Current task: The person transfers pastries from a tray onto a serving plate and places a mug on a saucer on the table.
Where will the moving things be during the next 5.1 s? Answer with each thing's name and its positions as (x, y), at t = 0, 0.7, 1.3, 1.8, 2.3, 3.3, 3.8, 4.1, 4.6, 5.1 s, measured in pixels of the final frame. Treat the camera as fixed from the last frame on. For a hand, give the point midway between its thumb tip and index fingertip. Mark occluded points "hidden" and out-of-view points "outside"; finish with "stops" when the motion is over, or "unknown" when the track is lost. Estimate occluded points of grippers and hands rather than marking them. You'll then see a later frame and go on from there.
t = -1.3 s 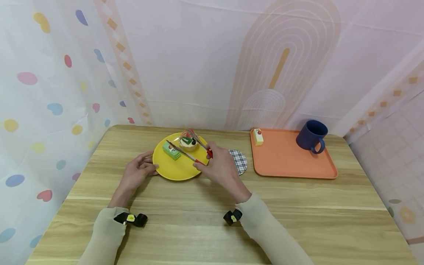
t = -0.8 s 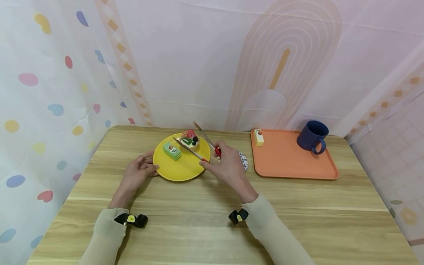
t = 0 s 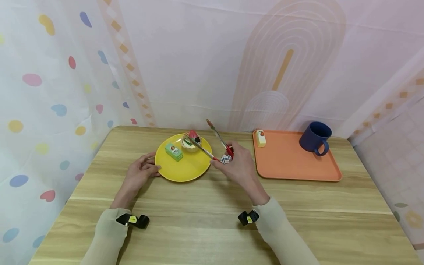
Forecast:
metal tongs with red handles: (223, 154) (235, 151) (243, 149) (251, 149) (262, 149) (271, 153) (273, 156) stops
right hand: (209, 153) (220, 151) (229, 148) (238, 148) (247, 148) (260, 151) (262, 156) stops

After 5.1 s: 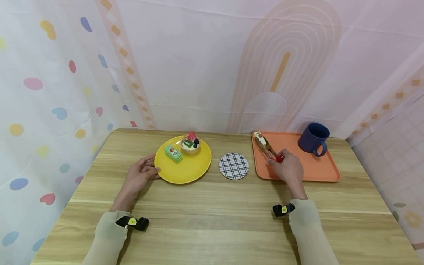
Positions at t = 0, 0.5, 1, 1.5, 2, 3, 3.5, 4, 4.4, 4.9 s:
metal tongs with red handles: (274, 158) (275, 157) (271, 158) (266, 158) (259, 159) (243, 163) (236, 165) (226, 168) (222, 171) (217, 173)
yellow and white cake slice: (260, 139) (258, 138) (253, 137) (246, 137) (239, 137) (220, 141) (211, 143) (199, 148) (196, 152) (191, 158)
right hand: (263, 159) (263, 158) (258, 159) (253, 159) (246, 159) (230, 164) (223, 165) (213, 170) (209, 173) (205, 176)

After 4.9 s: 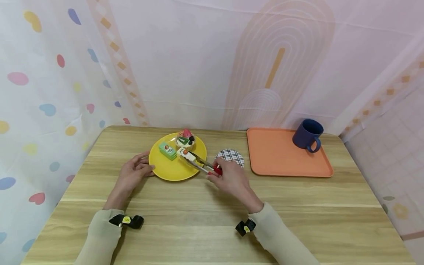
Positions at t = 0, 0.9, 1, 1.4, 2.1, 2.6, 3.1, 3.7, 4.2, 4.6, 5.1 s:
metal tongs with red handles: (213, 170) (211, 174) (210, 174) (211, 174) (215, 172) (225, 170) (233, 168) (248, 163) (258, 161) (266, 160) (277, 160)
right hand: (201, 173) (199, 176) (199, 176) (198, 176) (202, 174) (211, 171) (219, 169) (233, 164) (243, 162) (251, 160) (262, 159)

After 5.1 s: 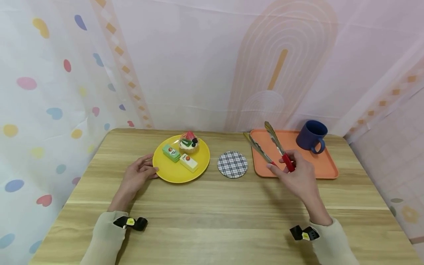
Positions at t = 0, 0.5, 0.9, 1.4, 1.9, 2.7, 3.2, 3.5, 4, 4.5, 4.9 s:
metal tongs with red handles: (280, 161) (290, 163) (297, 165) (305, 168) (314, 175) (324, 186) (324, 190) (326, 191) (327, 195) stops
right hand: (265, 161) (275, 162) (283, 163) (291, 164) (299, 171) (309, 182) (311, 186) (313, 188) (314, 191) (316, 191) (318, 183)

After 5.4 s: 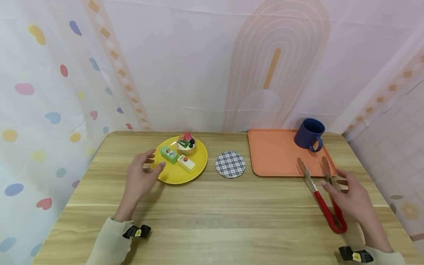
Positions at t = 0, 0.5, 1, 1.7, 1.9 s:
left hand: (151, 156) (169, 158) (190, 161) (204, 162) (208, 163)
right hand: (318, 175) (319, 164) (322, 152) (315, 144) (312, 142)

